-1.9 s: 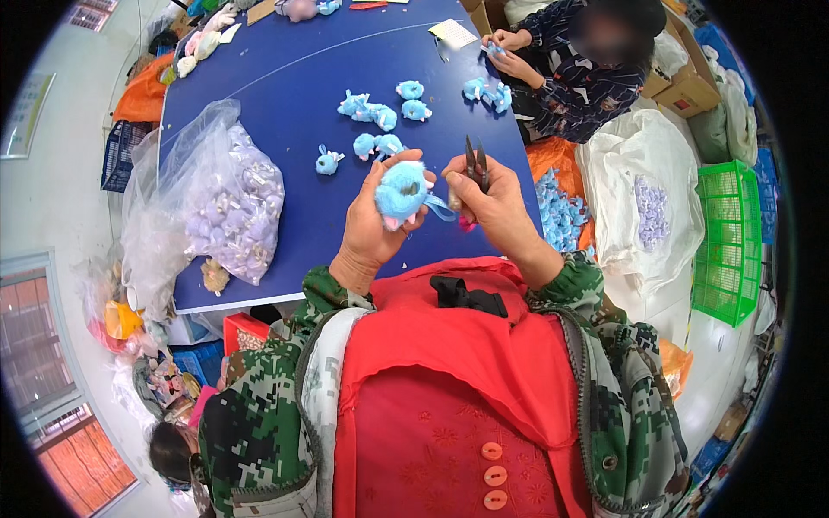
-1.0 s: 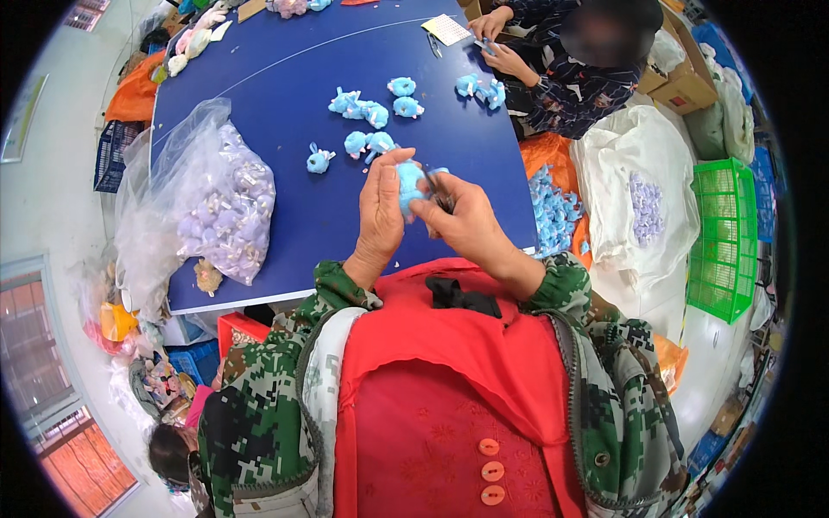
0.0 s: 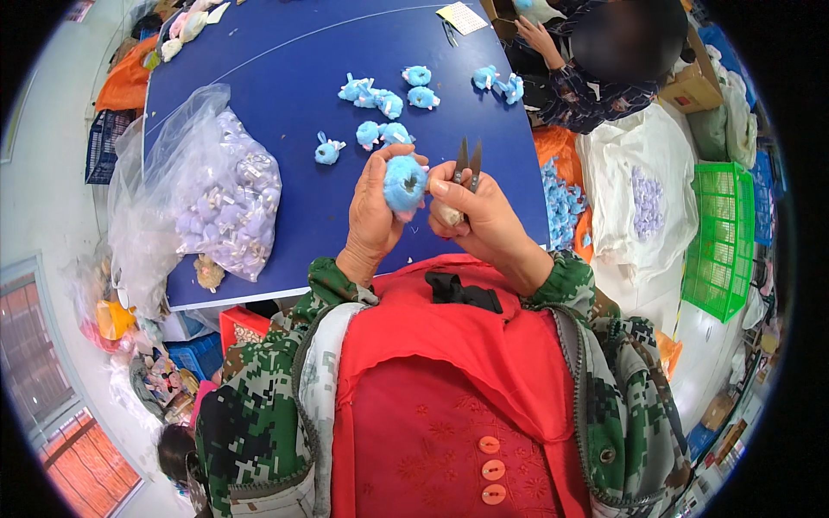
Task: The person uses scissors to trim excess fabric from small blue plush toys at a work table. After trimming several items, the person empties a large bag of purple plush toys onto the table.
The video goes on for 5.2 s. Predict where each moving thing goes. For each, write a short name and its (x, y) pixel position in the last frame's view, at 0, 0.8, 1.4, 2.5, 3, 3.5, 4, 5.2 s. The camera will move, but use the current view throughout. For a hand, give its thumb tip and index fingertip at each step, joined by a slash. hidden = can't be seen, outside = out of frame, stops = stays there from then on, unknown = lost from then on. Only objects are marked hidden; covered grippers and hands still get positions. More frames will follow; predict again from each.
small thread scissors: (466, 172) (467, 184) (449, 190) (448, 215) (466, 141) (457, 208) (453, 193) (475, 195)
small blue plush toy: (404, 184) (427, 191) (418, 193) (426, 213) (463, 142) (472, 92) stops
small blue plush toy: (328, 152) (328, 152) (328, 152) (328, 152) (328, 152) (333, 164) (413, 182) (451, 206)
left hand: (372, 155)/(407, 149) (404, 161)/(432, 161) (392, 161)/(427, 166) (416, 188)/(436, 195) (336, 181)/(328, 169) (347, 167)/(339, 161) (391, 171)/(411, 172) (450, 192)/(446, 186)
right hand: (443, 181)/(436, 187) (442, 192)/(444, 190) (441, 199)/(448, 183) (433, 228)/(438, 213) (461, 142)/(468, 136) (450, 205)/(452, 200) (432, 195)/(437, 174) (464, 197)/(465, 188)

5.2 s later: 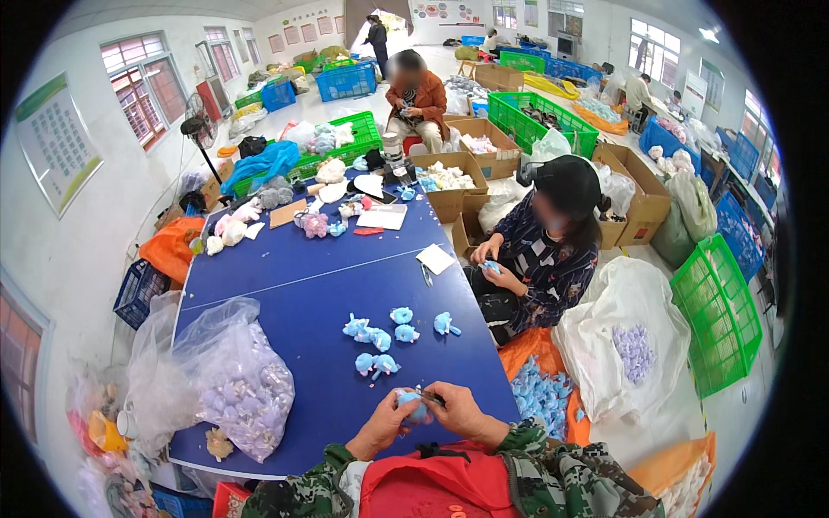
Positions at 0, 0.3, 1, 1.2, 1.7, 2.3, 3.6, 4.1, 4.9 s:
small thread scissors: (434, 399) (432, 402) (456, 366) (445, 390) (430, 396) (430, 398) (429, 395) (418, 416) (426, 423)
small blue plush toy: (411, 405) (407, 409) (402, 392) (400, 389) (396, 391) (400, 394) (411, 394) (410, 406) (411, 415)
left hand: (415, 399)/(415, 396) (409, 404)/(411, 401) (404, 396)/(405, 370) (406, 399)/(401, 370) (407, 402)/(400, 374) (415, 408)/(406, 381) (411, 401)/(408, 382) (414, 409)/(409, 400) (408, 415)/(420, 403)
right hand: (426, 402)/(426, 395) (422, 404)/(423, 399) (447, 367)/(438, 376) (444, 383)/(443, 381) (421, 405)/(431, 390) (422, 406)/(433, 393) (416, 403)/(427, 388) (421, 425)/(416, 411) (423, 430)/(419, 414)

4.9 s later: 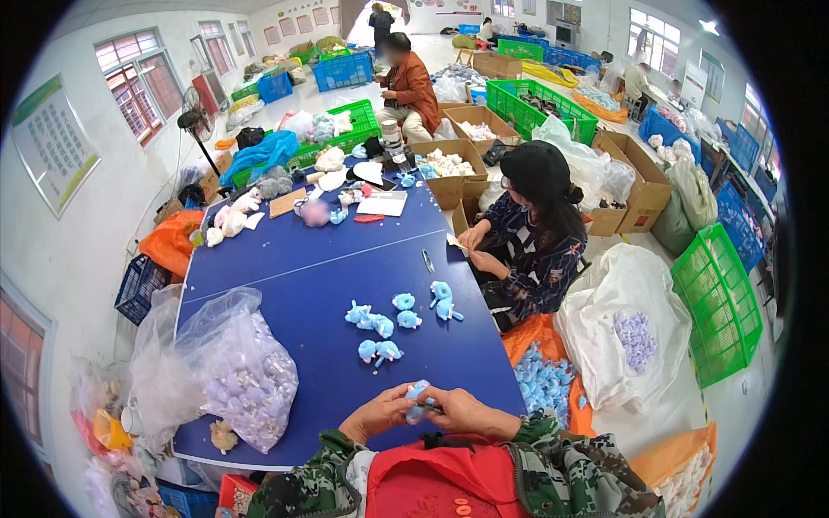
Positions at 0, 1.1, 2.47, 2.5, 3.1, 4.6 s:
small thread scissors: (431, 408) (446, 391) (459, 371) (459, 371) (430, 383) (428, 366)
small blue plush toy: (417, 400) (422, 382) (406, 374) stops
left hand: (413, 400)/(425, 389) (424, 388)/(427, 368) (398, 373)/(408, 367) (392, 370)/(407, 368) (390, 367)/(409, 367) (394, 381)/(391, 364)
right hand: (428, 416)/(425, 399) (428, 397)/(433, 395) (439, 379)/(440, 381) (441, 378)/(441, 381) (425, 389)/(434, 378) (417, 381)/(415, 367)

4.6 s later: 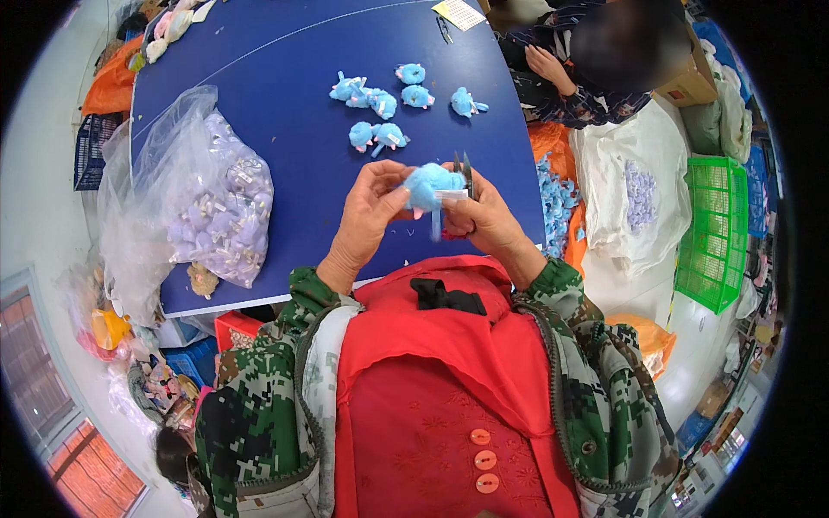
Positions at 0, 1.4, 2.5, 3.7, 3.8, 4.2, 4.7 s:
small thread scissors: (464, 177) (484, 216) (494, 219) (490, 219) (490, 226) (557, 170) (466, 219)
small blue plush toy: (433, 188) (432, 195) (429, 186) (440, 236) (436, 240) (398, 220) (426, 224)
left hand: (413, 196)/(406, 167) (418, 188)/(429, 182) (410, 161)/(451, 172) (453, 235)/(458, 221) (444, 233)/(450, 229) (404, 226)/(403, 201) (448, 246)/(442, 199)
right hand: (448, 200)/(442, 174) (474, 221)/(476, 205) (468, 225)/(477, 201) (472, 213)/(482, 218) (472, 218)/(484, 226) (534, 170)/(527, 185) (440, 225)/(438, 217)

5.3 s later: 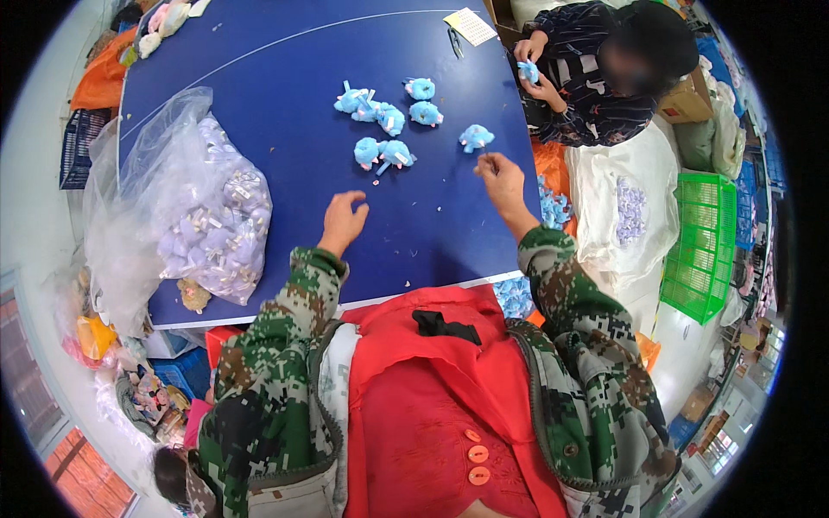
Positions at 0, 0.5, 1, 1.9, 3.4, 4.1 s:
small thread scissors: (490, 166) (484, 264) (494, 229) (558, 244) (519, 234) (499, 250)
small blue plush toy: (395, 154) (407, 167) (429, 224) (498, 296) (491, 275) (491, 259)
left hand: (364, 208)/(362, 197) (400, 173)/(406, 163) (409, 190)/(434, 198) (473, 254)/(488, 242) (457, 238)/(474, 237) (462, 240)/(468, 246)
right hand: (481, 162)/(481, 160) (475, 261)/(474, 263) (469, 235)/(470, 225) (536, 250)/(528, 249) (504, 240)/(499, 246) (485, 250)/(476, 250)

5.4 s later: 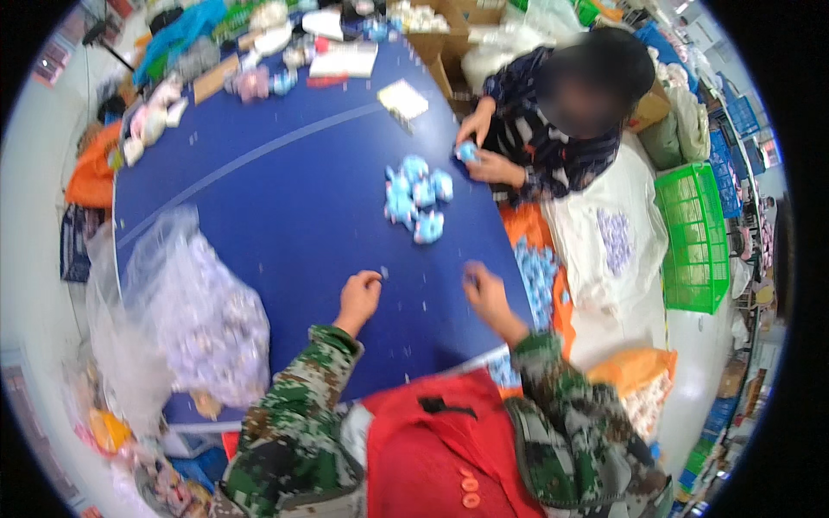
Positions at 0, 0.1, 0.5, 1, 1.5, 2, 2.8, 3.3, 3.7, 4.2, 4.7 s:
small thread scissors: (473, 280) (481, 311) (487, 356) (500, 363) (491, 338) (488, 339) (481, 341) (485, 369) (512, 335) (495, 337) (496, 364)
small blue plush toy: (429, 227) (429, 227) (429, 227) (403, 249) (477, 305) (504, 298) (461, 288) stops
small blue plush toy: (399, 208) (399, 208) (387, 217) (383, 251) (376, 289) (359, 378) (454, 367) (457, 372) (466, 367) (472, 358) (459, 370)
left hand: (375, 283)/(376, 270) (393, 253)/(395, 235) (392, 238)/(389, 223) (381, 257)/(377, 243) (356, 270)/(377, 260) (337, 377)/(348, 346) (446, 378)/(441, 344) (452, 372)/(443, 342) (458, 375)/(444, 342) (456, 376)/(444, 337) (442, 363)/(436, 348)
right hand: (465, 280)/(467, 270) (474, 311)/(476, 302) (482, 357)/(483, 348) (494, 366)/(495, 358) (481, 341)/(477, 335) (522, 305)/(521, 299) (462, 365)/(451, 332) (467, 376)/(470, 362) (490, 345)/(484, 338) (474, 355)/(469, 330) (475, 367)/(477, 360)

